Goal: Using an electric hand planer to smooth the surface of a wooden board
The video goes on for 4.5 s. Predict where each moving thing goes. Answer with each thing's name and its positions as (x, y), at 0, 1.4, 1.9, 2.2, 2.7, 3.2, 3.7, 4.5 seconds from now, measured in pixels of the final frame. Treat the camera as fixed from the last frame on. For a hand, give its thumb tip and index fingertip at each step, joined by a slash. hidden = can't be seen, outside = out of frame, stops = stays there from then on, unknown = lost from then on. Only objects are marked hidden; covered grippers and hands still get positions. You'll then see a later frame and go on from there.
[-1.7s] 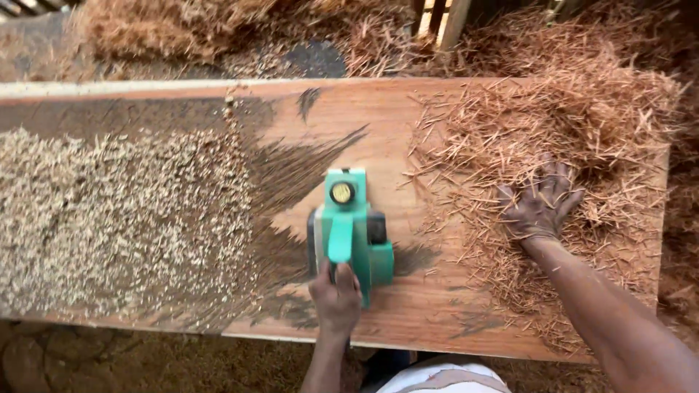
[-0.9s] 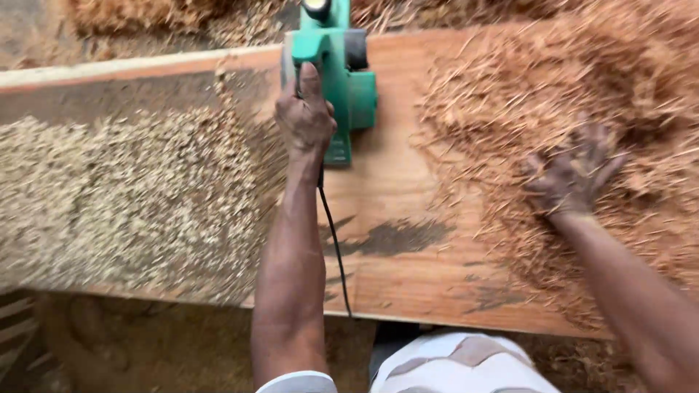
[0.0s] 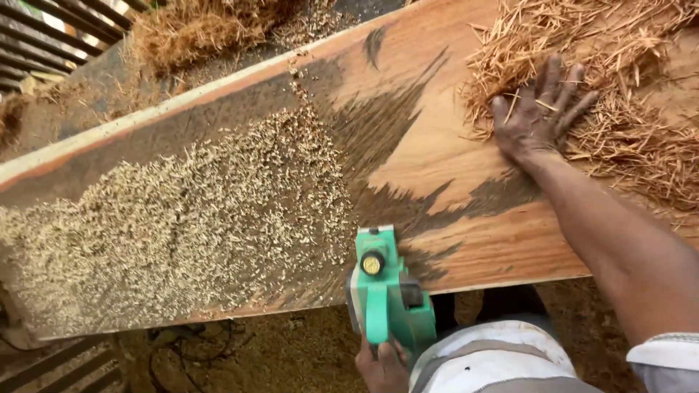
green electric hand planer: (388, 300) (345, 46) (365, 86) (365, 40) (371, 35) (413, 205) (402, 78) (377, 186)
left hand: (380, 335)/(388, 327) (309, 36)/(340, 63) (354, 106)/(349, 108) (340, 34)/(364, 65) (348, 21)/(365, 47) (413, 218)/(409, 221) (398, 72)/(409, 98) (361, 183)/(372, 192)
right hand: (495, 96)/(546, 55) (496, 93)/(542, 51) (496, 93)/(533, 56) (495, 90)/(531, 61) (494, 102)/(537, 60) (495, 103)/(512, 91) (501, 97)/(519, 76) (498, 99)/(533, 70)

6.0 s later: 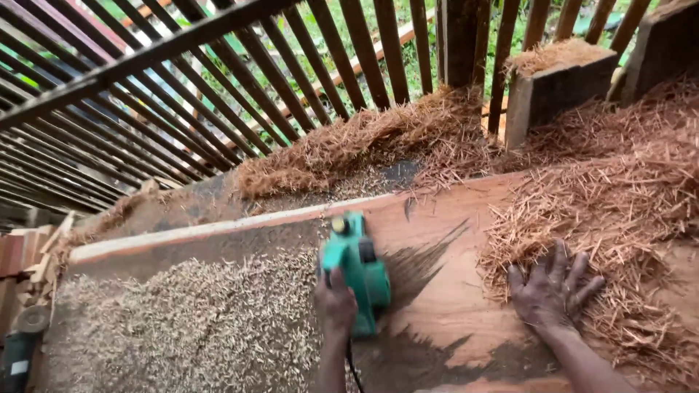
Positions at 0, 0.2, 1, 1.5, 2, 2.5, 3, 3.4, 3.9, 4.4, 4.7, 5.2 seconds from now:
green electric hand planer: (354, 270) (339, 228) (333, 250) (335, 221) (370, 253) (389, 291) (400, 279) (395, 208) (412, 234) (418, 291) outside (410, 388)
left hand: (333, 268)/(347, 279) (317, 216)/(332, 231) (310, 242)/(328, 256) (315, 209)/(325, 212) (357, 258)/(359, 252) (373, 291)/(387, 307) (384, 278)/(396, 291) (382, 193)/(396, 216) (401, 222)/(383, 208) (408, 300)/(415, 311) outside outside
right hand: (510, 270)/(529, 260) (513, 272)/(532, 264) (512, 271)/(557, 236) (507, 272)/(538, 243) (510, 274)/(555, 238) (510, 274)/(552, 240) (509, 274)/(551, 240) (514, 265)/(546, 242) (510, 276)/(549, 243) (512, 273)/(553, 240) (509, 267)/(543, 240) (507, 270)/(545, 238)

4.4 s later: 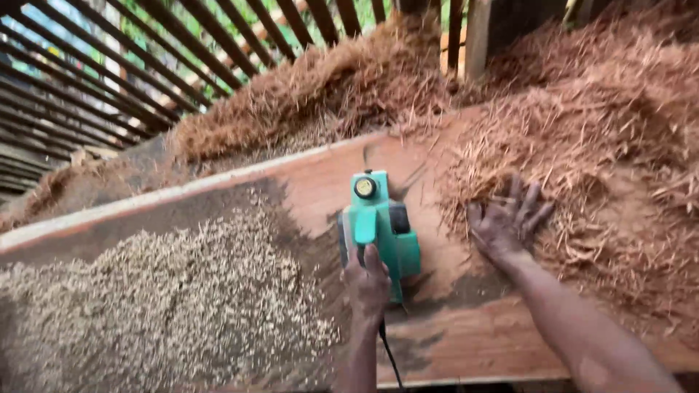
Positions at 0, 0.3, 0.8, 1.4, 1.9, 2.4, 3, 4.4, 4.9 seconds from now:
green electric hand planer: (377, 235) (388, 365) (376, 324) (337, 149) (358, 244) outside (366, 272) outside (398, 312)
left hand: (367, 245)/(376, 255) outside (368, 359)/(382, 366) (313, 138)/(335, 158) (346, 257)/(357, 267) outside (352, 298)/(365, 308) outside (396, 352)/(407, 356)
right hand: (467, 208)/(505, 172) (465, 203)/(496, 173) (463, 206)/(498, 171) (478, 204)/(501, 173) (471, 207)/(502, 170) (470, 210)/(503, 175) (472, 205)/(499, 173) (472, 205)/(490, 194) (477, 214)/(493, 182)

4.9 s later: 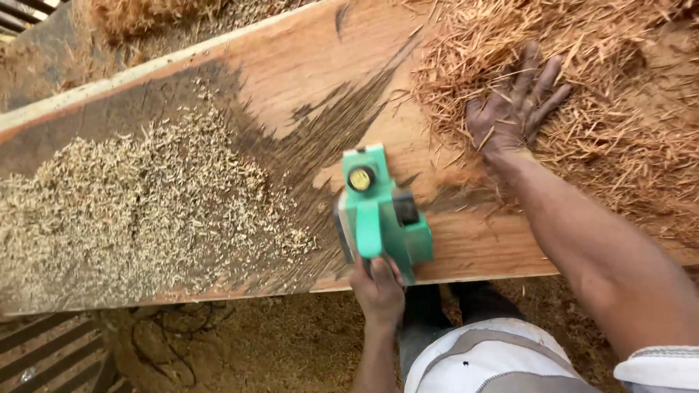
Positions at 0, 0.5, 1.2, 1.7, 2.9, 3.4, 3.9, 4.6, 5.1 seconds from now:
green electric hand planer: (379, 218) (341, 54) (362, 136) (425, 315) (356, 30) (355, 18) (385, 117) (458, 275) (421, 139)
pile of reddish wood shavings: (562, 98) (562, 98) (562, 98) (562, 98) (562, 98) (658, 140) outside stops
left hand: (375, 259)/(387, 262) (309, 52)/(341, 87) (346, 155)/(364, 176) (430, 365)/(445, 370) (332, 23)/(358, 63) outside/(328, 18) (374, 114)/(381, 121) (477, 329)/(469, 316) (427, 150)/(428, 172)
right hand: (476, 107)/(502, 62) (470, 87)/(505, 48) (475, 94)/(482, 60) (477, 97)/(500, 55) (466, 112)/(485, 65) (686, 27)/outside (545, 118)/(565, 71) (539, 118)/(563, 72) (540, 121)/(559, 83)

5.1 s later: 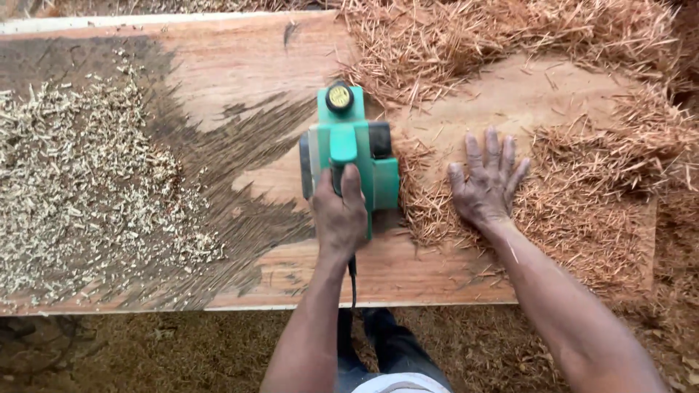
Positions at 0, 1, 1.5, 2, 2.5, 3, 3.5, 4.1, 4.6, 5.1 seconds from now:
green electric hand planer: (348, 155) (333, 101) (337, 249) (326, 341) (317, 269) (313, 235) (312, 183) (305, 25) (328, 124) (382, 324)
pile of reddish wood shavings: (557, 169) (557, 169) (557, 169) (557, 169) (557, 169) (557, 169) (557, 169) (583, 175) (591, 119) (591, 119)
left hand: (352, 165)/(351, 189) (325, 94)/(332, 119) (334, 282)/(344, 290) (318, 384)/(333, 390) (306, 305)/(319, 302) (295, 270)/(308, 279) (293, 205)/(305, 224) outside/(292, 39) (320, 121)/(323, 139) (394, 367)/(384, 356)
right hand: (452, 165)/(468, 137) (451, 164)/(468, 134) (381, 235)/(371, 206) (352, 324)/(349, 319) (514, 219)/(517, 214) (345, 226)/(338, 205) (465, 160)/(468, 160) (487, 193)/(499, 199) (543, 175)/(561, 153) (542, 177)/(563, 156)

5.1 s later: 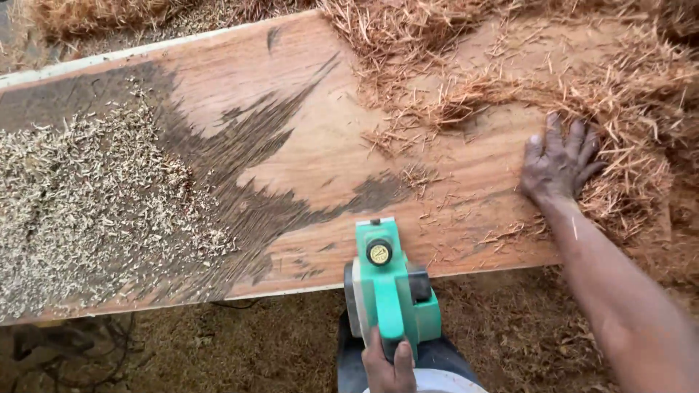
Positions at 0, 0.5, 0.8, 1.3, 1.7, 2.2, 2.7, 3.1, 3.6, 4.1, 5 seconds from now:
green electric hand planer: (389, 298) (364, 147) (348, 71) (327, 11) (382, 172) (419, 226) (371, 45) outside (355, 132) (339, 85) outside
left hand: (402, 336)/(395, 330) (367, 160)/(368, 177) (343, 64)/(350, 92) outside/(322, 12) (393, 190)/(395, 207) (435, 256)/(429, 254) (373, 34)/(376, 64) outside (352, 144)/(360, 162) unknown

